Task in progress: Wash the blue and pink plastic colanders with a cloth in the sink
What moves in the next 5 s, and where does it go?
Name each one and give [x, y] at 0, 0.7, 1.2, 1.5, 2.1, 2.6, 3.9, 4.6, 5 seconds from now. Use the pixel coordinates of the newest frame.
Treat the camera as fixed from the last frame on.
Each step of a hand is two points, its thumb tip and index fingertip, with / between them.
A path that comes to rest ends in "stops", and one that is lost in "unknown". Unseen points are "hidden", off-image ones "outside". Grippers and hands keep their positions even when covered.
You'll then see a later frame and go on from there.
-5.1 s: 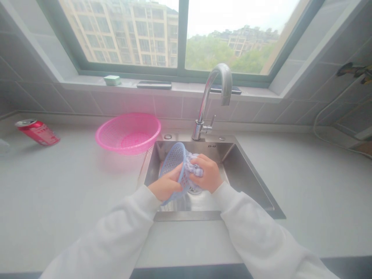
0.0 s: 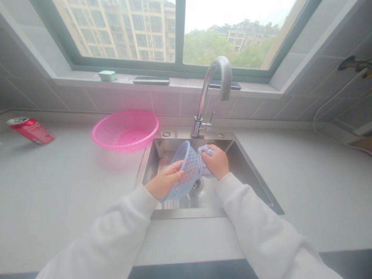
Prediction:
blue plastic colander: [184, 170] [182, 164] [180, 168] [172, 164] [174, 162] [175, 163] [184, 169] [180, 166] [174, 158]
lavender cloth: [205, 160] [205, 160] [198, 166] [189, 169] [186, 177] [196, 166] [206, 160] [202, 162] [198, 160]
left hand: [188, 173]/[194, 165] [179, 166]/[183, 151] [185, 172]/[188, 155] [186, 184]/[192, 160] [185, 186]/[192, 160] [184, 192]/[197, 160] [182, 178]/[187, 153] [184, 178]/[186, 153] [189, 191]/[196, 161]
right hand: [204, 153]/[203, 150] [208, 150]/[208, 151] [196, 163]/[194, 158] [187, 175]/[184, 168] [183, 185]/[182, 181] [193, 164]/[192, 160] [211, 149]/[211, 153] [204, 155]/[203, 153] [195, 161]/[195, 156]

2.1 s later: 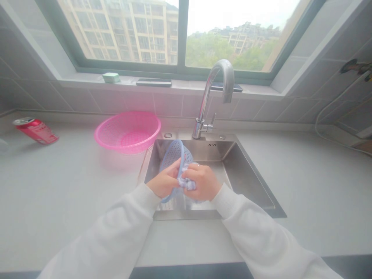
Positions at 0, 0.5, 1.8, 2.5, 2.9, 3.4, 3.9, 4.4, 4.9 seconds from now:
blue plastic colander: [176, 163] [177, 165] [185, 170] [181, 167] [176, 160] [172, 156] [181, 167] [175, 163] [176, 162]
lavender cloth: [187, 178] [197, 168] [207, 162] [204, 164] [199, 161] [190, 173] [204, 164] [193, 170] [187, 179]
left hand: [187, 187]/[193, 161] [185, 194]/[199, 162] [184, 180]/[188, 154] [186, 179]/[188, 155] [190, 193]/[198, 162] [188, 187]/[189, 153] [184, 203]/[202, 174] [185, 193]/[195, 161] [183, 184]/[187, 153]
right hand: [184, 186]/[183, 182] [195, 166]/[194, 161] [212, 150]/[212, 154] [206, 156]/[205, 155] [196, 162]/[197, 157] [185, 180]/[187, 178] [202, 160]/[201, 155] [190, 174]/[188, 168] [184, 191]/[184, 185]

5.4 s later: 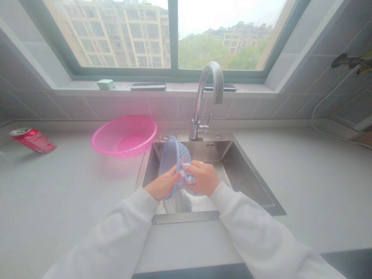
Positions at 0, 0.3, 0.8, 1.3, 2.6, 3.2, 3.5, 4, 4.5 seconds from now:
blue plastic colander: [173, 161] [179, 164] [184, 164] [183, 169] [174, 163] [172, 165] [175, 164] [180, 167] [181, 166]
lavender cloth: [187, 174] [197, 166] [210, 159] [209, 160] [188, 180] [184, 186] [194, 184] [206, 164] [206, 163]
left hand: [181, 171]/[188, 160] [186, 188]/[191, 164] [176, 180]/[183, 156] [182, 180]/[186, 156] [182, 186]/[189, 158] [182, 189]/[190, 161] [180, 183]/[184, 155] [176, 177]/[179, 152] [177, 173]/[177, 152]
right hand: [185, 178]/[183, 172] [198, 159]/[197, 154] [218, 148]/[219, 150] [215, 150]/[214, 149] [184, 178]/[183, 175] [181, 188]/[183, 186] [192, 181]/[195, 183] [209, 153]/[212, 158] [209, 152]/[212, 157]

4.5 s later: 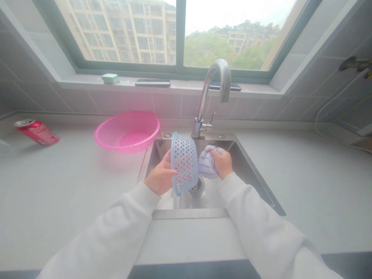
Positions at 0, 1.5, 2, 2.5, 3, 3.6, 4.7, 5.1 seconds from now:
blue plastic colander: [184, 164] [173, 166] [170, 165] [177, 160] [178, 166] [176, 163] [179, 163] [189, 167]
lavender cloth: [208, 162] [195, 155] [190, 161] [189, 168] [194, 159] [187, 167] [186, 169] [208, 160]
left hand: [180, 170]/[180, 149] [186, 184]/[191, 154] [185, 184]/[191, 154] [182, 183]/[189, 154] [185, 190]/[196, 159] [182, 186]/[189, 155] [180, 185]/[188, 154] [181, 191]/[190, 157]
right hand: [212, 151]/[214, 156] [194, 158]/[203, 141] [190, 171]/[187, 156] [190, 170]/[188, 162] [190, 162]/[191, 154] [189, 172]/[183, 163] [188, 173]/[184, 172] [209, 149]/[208, 148]

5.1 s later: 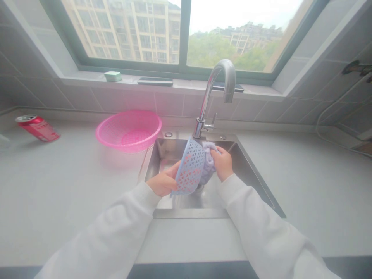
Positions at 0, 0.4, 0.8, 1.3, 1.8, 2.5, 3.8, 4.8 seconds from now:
blue plastic colander: [190, 167] [187, 161] [188, 168] [184, 164] [184, 173] [178, 170] [185, 169] [177, 164]
lavender cloth: [209, 160] [209, 160] [212, 158] [210, 159] [209, 159] [193, 165] [207, 162] [193, 161]
left hand: [182, 191]/[192, 156] [180, 179]/[186, 149] [183, 180]/[190, 153] [183, 176]/[190, 157] [184, 176]/[188, 156] [179, 183]/[187, 154] [181, 186]/[187, 151] [188, 185]/[191, 154]
right hand: [210, 149]/[209, 148] [212, 149]/[211, 147] [214, 148]/[215, 147] [215, 148]/[215, 147] [215, 148]/[214, 146] [195, 163]/[193, 159] [210, 152]/[208, 151] [193, 168]/[191, 165]

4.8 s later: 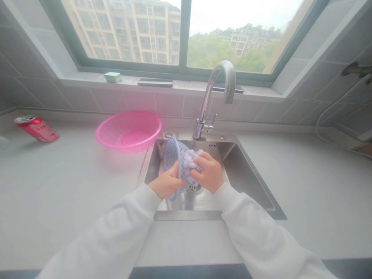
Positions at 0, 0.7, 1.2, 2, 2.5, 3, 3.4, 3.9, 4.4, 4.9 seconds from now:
blue plastic colander: [177, 165] [178, 166] [176, 161] [188, 169] [185, 165] [180, 168] [182, 168] [185, 172] [173, 166] [173, 162]
lavender cloth: [192, 162] [196, 160] [189, 165] [207, 168] [207, 165] [206, 164] [206, 161] [205, 163] [194, 163] [184, 179]
left hand: [188, 187]/[191, 155] [182, 194]/[195, 163] [187, 174]/[183, 150] [184, 182]/[190, 159] [179, 170]/[185, 154] [181, 167]/[181, 152] [183, 177]/[186, 155] [186, 187]/[192, 161] [189, 192]/[197, 160] [185, 178]/[186, 153]
right hand: [193, 169]/[190, 166] [197, 162]/[194, 160] [183, 177]/[186, 177] [210, 154]/[208, 156] [213, 150]/[212, 154] [213, 150]/[212, 154] [212, 151]/[211, 153] [208, 152]/[206, 154] [195, 163]/[193, 163] [184, 186]/[182, 184]

